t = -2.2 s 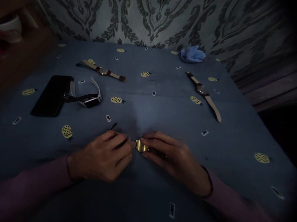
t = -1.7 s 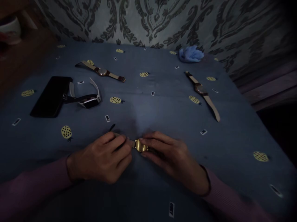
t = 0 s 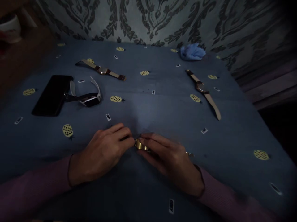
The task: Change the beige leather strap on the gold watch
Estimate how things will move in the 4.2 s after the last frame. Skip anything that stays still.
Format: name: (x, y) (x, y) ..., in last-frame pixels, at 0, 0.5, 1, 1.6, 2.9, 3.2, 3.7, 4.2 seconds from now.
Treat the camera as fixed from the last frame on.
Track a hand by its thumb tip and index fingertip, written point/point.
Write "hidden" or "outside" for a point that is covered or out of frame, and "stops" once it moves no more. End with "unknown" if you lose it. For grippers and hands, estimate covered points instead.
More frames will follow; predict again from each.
left hand: (130, 141)/(128, 149) (128, 141)/(130, 142) (128, 140)/(130, 144) (129, 141)/(131, 144) (128, 142)/(130, 143) (125, 141)/(127, 145) (127, 142)/(129, 144) (126, 141)/(128, 146)

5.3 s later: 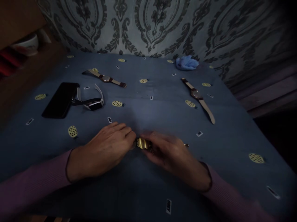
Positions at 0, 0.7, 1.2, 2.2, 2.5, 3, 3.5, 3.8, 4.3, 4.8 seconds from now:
right hand: (147, 147)/(138, 140) (145, 147)/(140, 134) (145, 147)/(140, 134) (143, 148)/(139, 136) stops

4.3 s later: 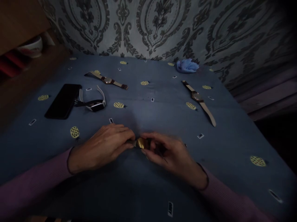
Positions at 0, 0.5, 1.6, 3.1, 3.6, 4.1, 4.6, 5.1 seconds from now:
left hand: (133, 143)/(133, 145) (132, 143)/(134, 144) (134, 141)/(137, 141) (135, 141)/(138, 143) (135, 141)/(137, 143) (135, 143)/(137, 142) stops
right hand: (143, 149)/(138, 137) (143, 146)/(138, 136) (144, 146)/(141, 133) (145, 146)/(142, 131) (145, 147)/(142, 132) (145, 147)/(142, 134) stops

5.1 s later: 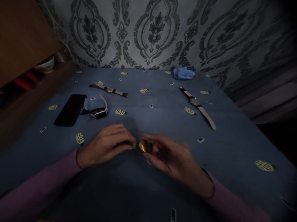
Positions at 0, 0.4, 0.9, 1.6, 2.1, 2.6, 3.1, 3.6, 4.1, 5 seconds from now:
thin metal pin tool: (168, 166) (167, 166) (164, 167) (164, 165) (164, 165) (161, 166) (156, 165) stops
left hand: (134, 146)/(137, 144) (133, 145)/(135, 143) (130, 144)/(133, 141) (134, 150)/(135, 149) (134, 150)/(136, 148) (133, 150)/(135, 151) stops
right hand: (147, 150)/(143, 139) (146, 151)/(142, 138) (145, 151)/(140, 139) (145, 152)/(141, 137) (145, 152)/(139, 139) (144, 152)/(138, 147) stops

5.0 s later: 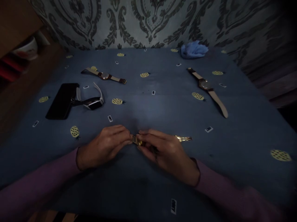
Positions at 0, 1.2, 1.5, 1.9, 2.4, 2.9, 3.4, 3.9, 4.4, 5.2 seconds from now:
thin metal pin tool: (156, 158) (158, 156) (158, 156) (160, 154) (158, 151) (142, 144) (139, 141) (140, 141) (140, 141) (139, 138)
left hand: (132, 140)/(132, 145) (128, 142)/(133, 144) (128, 143)/(132, 146) (127, 141)/(131, 144) (129, 140)/(136, 140) (130, 140)/(136, 141) (129, 140)/(133, 142) stops
right hand: (140, 143)/(134, 141) (138, 144)/(135, 142) (138, 143)/(135, 142) (145, 147)/(137, 146) (147, 145)/(139, 146) (150, 141)/(144, 144) (149, 135)/(141, 141) (148, 136)/(141, 142) (148, 138)/(140, 146) (140, 135)/(139, 142)

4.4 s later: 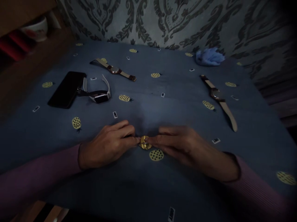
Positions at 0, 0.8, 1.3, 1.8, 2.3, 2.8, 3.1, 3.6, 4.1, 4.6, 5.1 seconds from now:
thin metal pin tool: (146, 143) (146, 139) (146, 139) (148, 137) (148, 138) (146, 141) (146, 141) (145, 141) (144, 142) stops
right hand: (155, 141)/(145, 147) (148, 136)/(145, 144) (148, 136)/(145, 143) (149, 134)/(146, 140) (149, 136)/(144, 142) (149, 139)/(146, 146) (149, 140)/(144, 146) (150, 141)/(146, 148) (150, 141)/(147, 148) (148, 143)/(149, 153) (150, 144)/(158, 159)

